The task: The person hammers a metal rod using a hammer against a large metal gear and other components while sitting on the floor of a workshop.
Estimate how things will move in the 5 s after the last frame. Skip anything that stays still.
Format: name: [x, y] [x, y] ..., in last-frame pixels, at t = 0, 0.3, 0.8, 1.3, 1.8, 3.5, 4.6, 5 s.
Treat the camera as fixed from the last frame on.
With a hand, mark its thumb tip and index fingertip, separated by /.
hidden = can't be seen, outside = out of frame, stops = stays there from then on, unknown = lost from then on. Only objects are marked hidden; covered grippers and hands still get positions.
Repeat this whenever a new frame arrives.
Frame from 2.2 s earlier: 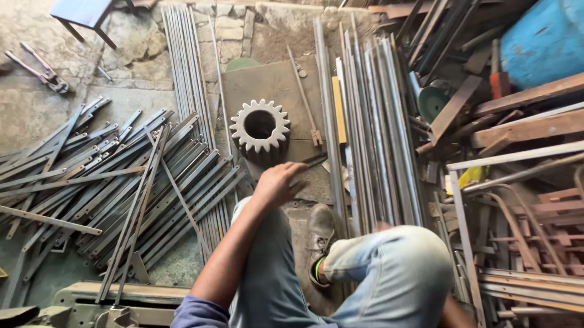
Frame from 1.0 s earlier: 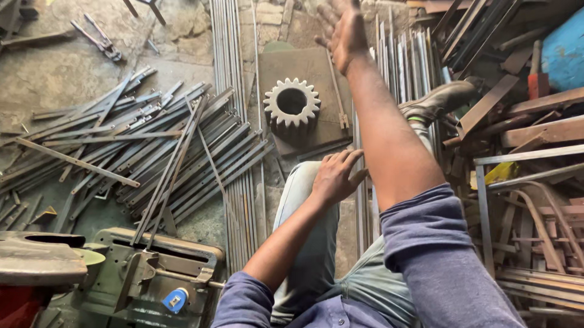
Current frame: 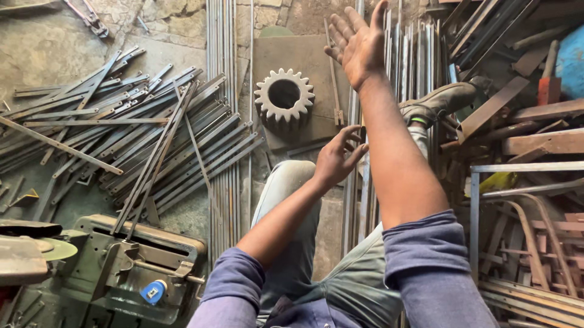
hammer with metal handle: hidden hidden hidden hidden hidden [337, 65] [352, 229] [347, 239]
thin square metal rod: [162, 162] [162, 162] [162, 162] [162, 162] [162, 162] [162, 162] [174, 147] [202, 131]
left hand: [365, 148]/[356, 127] [354, 139]/[342, 119] [348, 131]/[332, 113] [348, 130]/[332, 113] [348, 130]/[332, 114] [285, 116]/[286, 109] [151, 189]/[148, 185] [197, 189]/[197, 180]
right hand: [386, 6]/[350, 5] [369, 8]/[336, 12] [360, 13]/[327, 19] [363, 10]/[327, 17] [357, 11]/[321, 16] [364, 13]/[342, 26] [329, 194]/[323, 195] [325, 195]/[317, 201]

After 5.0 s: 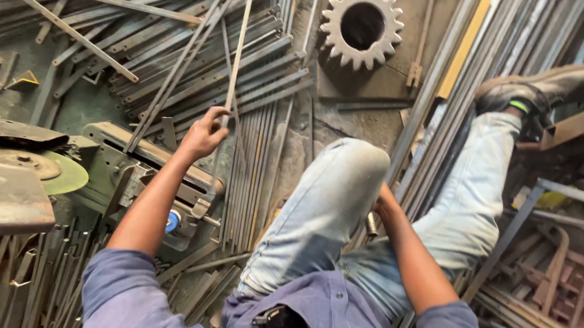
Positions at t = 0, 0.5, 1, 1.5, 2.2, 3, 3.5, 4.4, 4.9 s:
hammer with metal handle: [371, 219] [442, 148] [488, 163] outside [531, 105] [470, 122] [433, 50] [381, 128] [374, 144]
thin square metal rod: [240, 50] [272, 113] [321, 111] [363, 96] [394, 96] [375, 28] [336, 90] [346, 56] [355, 34]
left hand: [224, 127]/[225, 116] [268, 70]/[276, 75] [326, 125]/[323, 117] [358, 126]/[352, 116] [370, 118]/[363, 111] [342, 93]/[344, 96] [312, 118]/[313, 124] [323, 90]/[319, 93] [325, 93]/[327, 103]
right hand: [363, 167]/[351, 168] [439, 167]/[430, 163] [488, 180]/[469, 170] outside [558, 133]/[563, 123] [470, 137]/[453, 135] [414, 67]/[407, 69] [378, 126]/[372, 128] [370, 150]/[380, 142]

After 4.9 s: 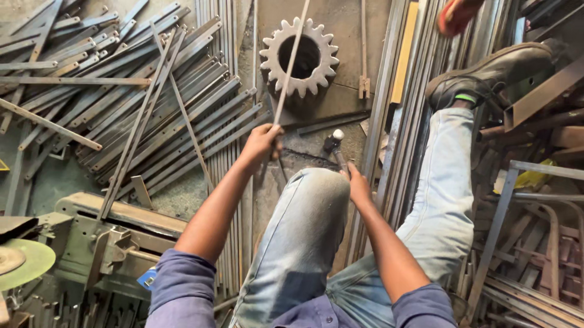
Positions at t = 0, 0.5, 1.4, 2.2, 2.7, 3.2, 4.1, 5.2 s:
hammer with metal handle: [341, 161] [340, 162] [342, 160] [368, 72] [372, 32] [344, 88] [356, 128] [329, 78]
thin square metal rod: [290, 68] [324, 44] [310, 73] [309, 70] [304, 79] [303, 74] [331, 51] [297, 63]
left hand: [278, 125]/[284, 133] [323, 75]/[346, 70] [307, 94]/[319, 104] [294, 119]/[288, 127] [279, 152]/[273, 158] [286, 138]/[288, 146] [328, 60]/[346, 66] [293, 108]/[297, 128]
right hand: [338, 167]/[347, 158] [338, 172]/[348, 162] [341, 170]/[336, 175] [356, 90]/[353, 79] [364, 55]/[360, 50] [345, 106]/[357, 97] [351, 139]/[352, 127] [339, 115]/[343, 108]

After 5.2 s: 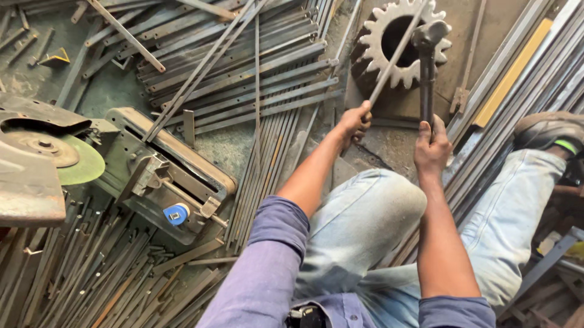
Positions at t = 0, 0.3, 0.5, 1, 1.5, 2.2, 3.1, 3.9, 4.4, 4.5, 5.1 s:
hammer with metal handle: [427, 77] [408, 93] [402, 103] [409, 68] [404, 82] [432, 93] [448, 77] [515, 81] [484, 63] [473, 65] [435, 82]
thin square metal rod: [400, 50] [392, 60] [420, 59] [465, 51] [468, 50] [416, 56] [355, 94] [395, 80] [369, 101] stops
left hand: [372, 97]/[369, 119] [380, 97]/[386, 95] [413, 75]/[432, 79] [464, 46]/[482, 70] [471, 42]/[472, 92] [400, 89]/[393, 106] [309, 153]/[306, 166] [326, 135]/[320, 145] [308, 155]/[302, 164] [308, 155]/[303, 162] [315, 149]/[313, 163]
right hand: [421, 121]/[427, 115] [406, 126]/[408, 120] [401, 122]/[392, 123] [401, 125]/[393, 134] [401, 129]/[391, 132] [429, 125]/[440, 115] [440, 109]/[428, 117] [492, 144]/[477, 132] [468, 97]/[490, 86] [457, 103]/[451, 102] [432, 116]/[435, 116]

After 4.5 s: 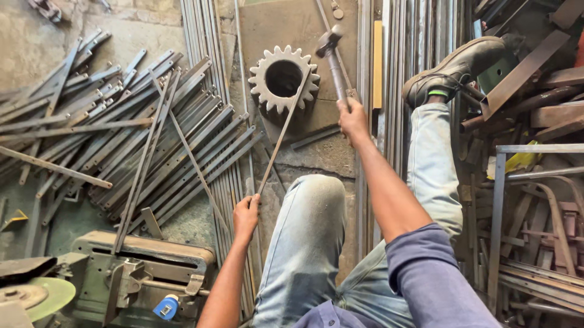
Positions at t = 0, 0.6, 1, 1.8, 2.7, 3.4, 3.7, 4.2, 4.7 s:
hammer with metal handle: [336, 71] [319, 94] [332, 174] [339, 162] [339, 162] [340, 164] [338, 163] [337, 163] [337, 170]
thin square metal rod: [285, 129] [283, 133] [288, 119] [375, 133] [338, 108] [318, 101] stops
thin square metal rod: [188, 150] [188, 150] [188, 150] [188, 150] [188, 150] [190, 152] [185, 140] [201, 126] [296, 67]
left hand: [257, 195]/[258, 203] [260, 187]/[266, 199] [259, 175]/[264, 187] [350, 143]/[338, 125] [347, 135]/[340, 126] [223, 203]/[212, 205] [225, 199]/[219, 197] [232, 181]/[230, 170] [309, 83]/[316, 85]
right hand: [338, 101]/[336, 102] [327, 118]/[332, 117] [334, 190]/[332, 201] [349, 173]/[343, 179] [334, 166]/[329, 171] [335, 177]/[345, 167] [336, 175]/[336, 174] [329, 183]/[335, 176] [327, 185]/[332, 180]

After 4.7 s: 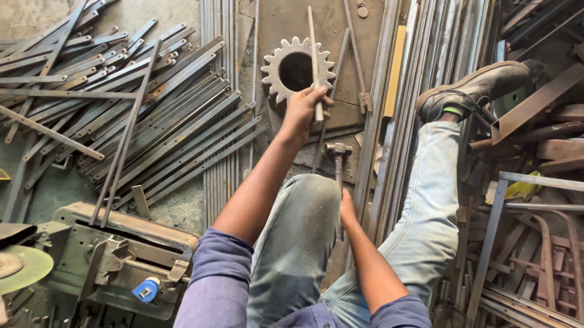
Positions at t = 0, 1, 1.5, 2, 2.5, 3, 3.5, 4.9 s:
hammer with metal handle: [339, 175] [337, 171] [335, 166] [361, 122] [348, 53] [340, 112] [350, 174] [352, 180]
thin square metal rod: [315, 64] [336, 43] [307, 61] [312, 46] [304, 56] [297, 68] [296, 74] [302, 80]
left hand: [327, 84]/[333, 86] [337, 59]/[366, 78] [297, 131]/[301, 137] [304, 106]/[297, 112] [293, 127]/[287, 131] [284, 148]/[278, 150] [272, 148]/[264, 137] [339, 186]/[337, 176]
right hand: [326, 189]/[331, 184] [336, 181]/[325, 182] [334, 172]/[319, 178] [361, 158]/[353, 158] [350, 99]/[348, 95] [339, 130]/[345, 130] [350, 181]/[343, 188] [372, 185]/[344, 174]

